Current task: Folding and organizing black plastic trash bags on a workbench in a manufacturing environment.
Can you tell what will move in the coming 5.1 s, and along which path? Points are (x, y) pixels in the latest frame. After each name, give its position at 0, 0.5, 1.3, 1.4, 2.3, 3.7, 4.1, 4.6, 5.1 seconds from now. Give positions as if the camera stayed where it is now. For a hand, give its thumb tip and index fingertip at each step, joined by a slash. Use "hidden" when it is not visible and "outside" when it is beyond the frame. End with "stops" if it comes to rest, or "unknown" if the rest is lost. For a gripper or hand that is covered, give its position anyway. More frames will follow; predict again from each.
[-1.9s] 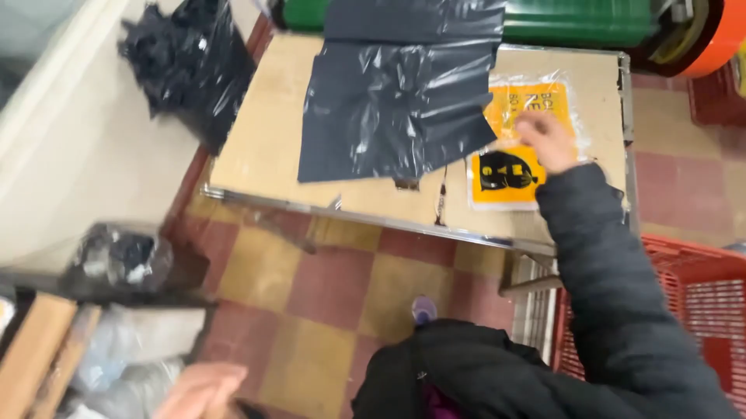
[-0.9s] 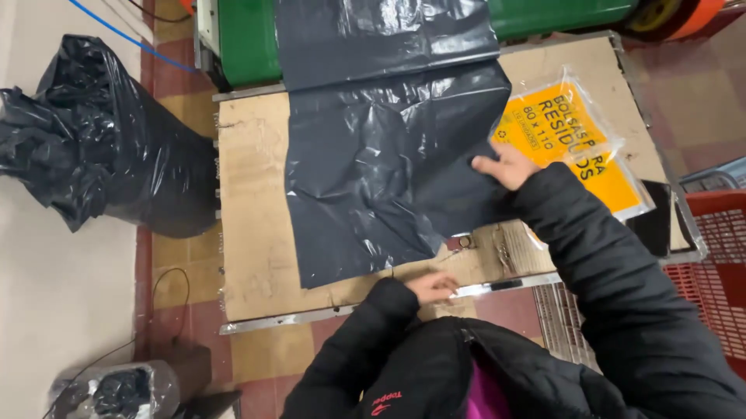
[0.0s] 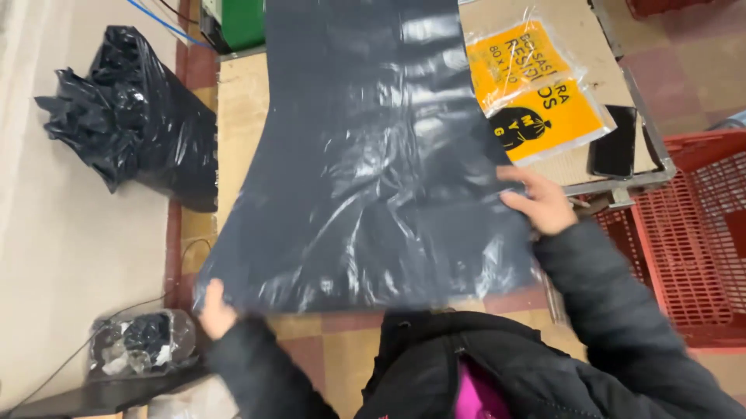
black plastic trash bag: (373, 151) (368, 140) (378, 136) (369, 57) stops
black plastic trash bag: hidden hidden outside outside (373, 131) (363, 130) (351, 101) (327, 77) (350, 81)
left hand: (221, 286)/(222, 280) (174, 140)/(176, 138) (320, 20)/(338, 26) (313, 24)/(336, 28) (256, 171)/(286, 178) (180, 89)/(198, 91) (270, 198)/(270, 195) (384, 163)/(384, 143) (411, 166)/(412, 162)
right hand: (502, 199)/(499, 176) (524, 102)/(505, 107) (432, 166)/(427, 151) (435, 170)/(428, 156) (528, 116)/(502, 133) (511, 44)/(491, 55) (478, 164)/(480, 172) (468, 139)/(477, 146) (452, 101)/(475, 95)

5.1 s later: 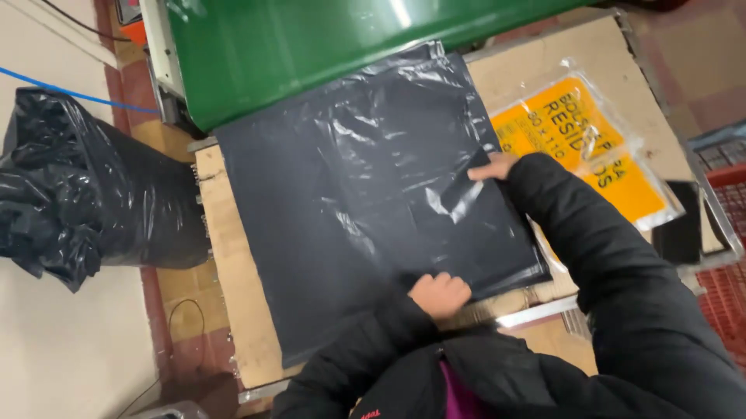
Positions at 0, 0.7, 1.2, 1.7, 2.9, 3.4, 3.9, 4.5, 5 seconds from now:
black plastic trash bag: (373, 204) (367, 192) (379, 210) (382, 218) (398, 239) (449, 245) (444, 223) (518, 207) (610, 165)
left hand: (459, 298)/(460, 293) (433, 185)/(421, 157) (231, 191)/(278, 185) (265, 187)/(249, 168) (341, 303)/(315, 258) (392, 289)/(390, 283) (396, 216)/(379, 216) (518, 194)/(519, 185) (366, 207)/(351, 190)
right hand: (473, 175)/(491, 155) (429, 78)/(429, 61) (488, 149)/(479, 143) (443, 126)/(433, 109) (437, 228)/(449, 194) (407, 321)/(393, 303) (484, 274)/(477, 272) (547, 229)/(554, 204) (615, 171)/(636, 183)

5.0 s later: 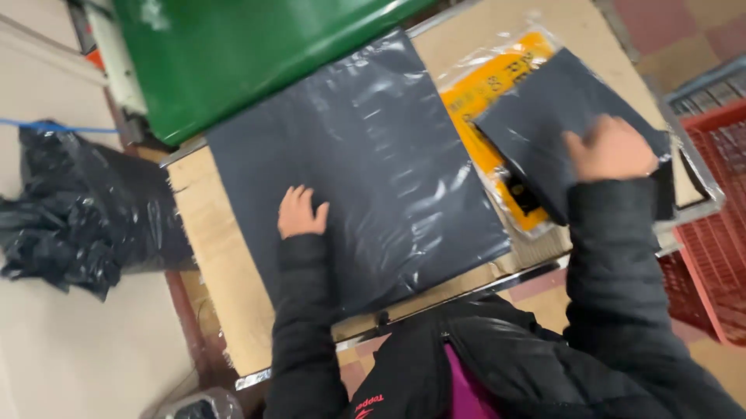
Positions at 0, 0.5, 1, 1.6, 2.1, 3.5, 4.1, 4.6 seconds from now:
black plastic trash bag: (361, 175) (360, 184) (365, 213) (346, 199) (358, 214) (392, 245) (415, 225) (536, 157)
black plastic trash bag: (571, 128) (590, 132) stops
left hand: (326, 204)/(309, 189) (312, 148)/(311, 146) (215, 194)/(236, 198) (214, 183)/(206, 182) (313, 303)/(294, 284) (368, 298)/(362, 293) (388, 208)/(364, 196) (503, 190)/(505, 172)
right hand: (566, 136)/(591, 146) (398, 62)/(412, 59) (440, 108)/(429, 108) (399, 74)/(395, 66) (449, 238)/(434, 216) (386, 323)/(375, 310) (469, 263)/(479, 254) (606, 189)/(607, 185)

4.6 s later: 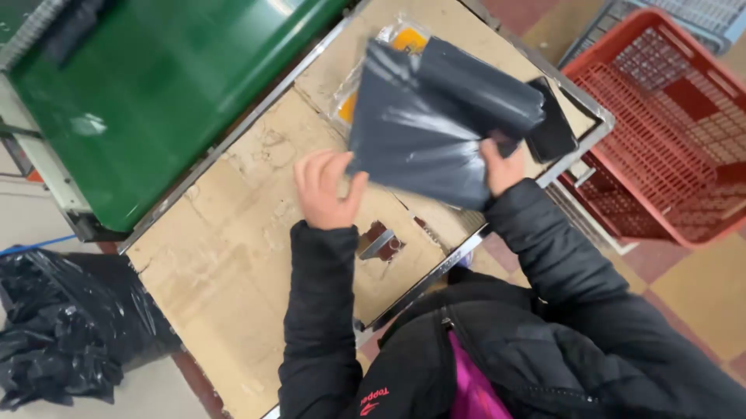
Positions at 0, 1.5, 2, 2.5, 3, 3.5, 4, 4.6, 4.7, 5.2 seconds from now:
black plastic trash bag: (422, 134) (485, 96) stops
black plastic trash bag: (76, 26) (197, 267) (242, 224) (228, 231) (186, 254) (286, 223) (250, 234) (208, 231) (189, 248) (241, 272)
left hand: (361, 172)/(349, 155) (124, 273)/(99, 273) (258, 322)/(259, 325) (258, 318)/(242, 318) (254, 287)/(224, 279) (220, 212)/(219, 205) (200, 268)/(204, 267) (153, 274)/(145, 273) (178, 310)/(173, 304) (315, 261)/(289, 240)
right hand: (485, 141)/(487, 137) (407, 184)/(406, 189) (415, 187)/(420, 181) (420, 188)/(419, 164) (360, 216)/(338, 195) (301, 97)/(309, 85) (349, 120)/(339, 122) (314, 107)/(299, 106) (333, 138)/(320, 140) (297, 257)/(279, 231)

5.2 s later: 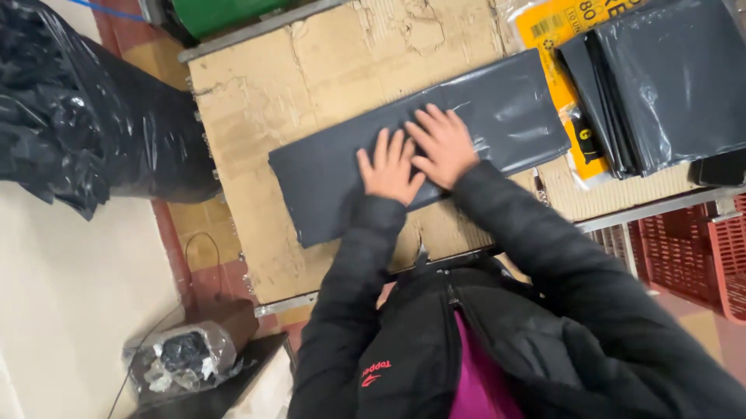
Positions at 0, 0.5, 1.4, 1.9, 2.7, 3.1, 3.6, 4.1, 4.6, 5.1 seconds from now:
black plastic trash bag: (676, 81) (676, 81) (676, 81) (676, 81) outside (656, 29) stops
black plastic trash bag: (586, 99) (586, 99) (586, 99) (586, 99) (606, 62) (584, 35) stops
black plastic trash bag: (420, 145) (423, 144) (460, 155) (512, 190) (537, 183) (530, 215) (560, 207) (542, 87) (494, 222) (468, 172)
yellow printed packaging sleeve: (583, 145) (583, 145) (583, 145) (583, 145) (583, 145) (612, 132) (624, 116) (384, 91) (353, 107) (344, 100)
left hand: (422, 174)/(407, 139) (344, 227)/(342, 226) (432, 121)/(412, 110) (607, 67)/(591, 60) (647, 17)/outside (619, 145)/(620, 130) (615, 127)/(624, 119) (402, 181)/(402, 179) (407, 166)/(392, 158) (369, 186)/(359, 171)
right hand: (414, 161)/(411, 123) (412, 224)/(400, 185) (500, 201)/(506, 196) (539, 182)/(547, 171) (569, 183)/(572, 163) (564, 228)/(565, 213) (600, 232)/(594, 223) (568, 115)/(577, 127) (549, 225)/(544, 210) (509, 186)/(507, 171)

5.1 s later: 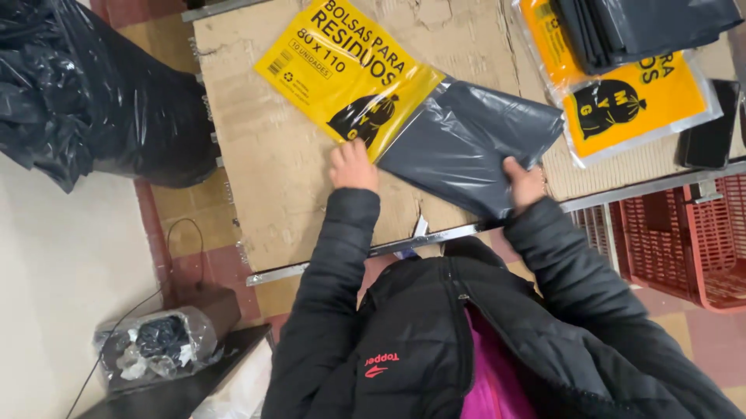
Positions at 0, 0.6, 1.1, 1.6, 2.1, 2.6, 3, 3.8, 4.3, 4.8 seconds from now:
black plastic trash bag: (659, 26) (659, 26) (659, 26) (659, 26) (659, 26) outside outside outside stops
black plastic trash bag: (583, 41) (583, 41) (583, 41) (583, 41) (583, 41) (583, 41) outside (576, 6) stops
black plastic trash bag: (469, 145) (397, 188) (461, 228) (716, 272) hidden hidden hidden hidden hidden hidden
yellow printed packaging sleeve: (347, 76) (345, 74) (397, 163) (596, 288) (717, 235) stops
black plastic trash bag: hidden hidden hidden hidden hidden hidden hidden hidden outside (390, 139)
left hand: (371, 153)/(363, 136) (322, 180)/(317, 156) (418, 250)/(429, 246) (571, 198)/(592, 193) (603, 149)/(601, 144) (632, 139)/(622, 126) (598, 38)/(572, 38) outside (353, 15)/(362, 14) (300, 147)/(304, 128)
right hand: (508, 159)/(506, 146) (427, 114)/(432, 113) (485, 237)/(496, 197) outside outside (733, 18)/outside (705, 35)/(709, 45) (584, 140)/(590, 165) (560, 137)/(561, 149) (561, 138)/(561, 124)

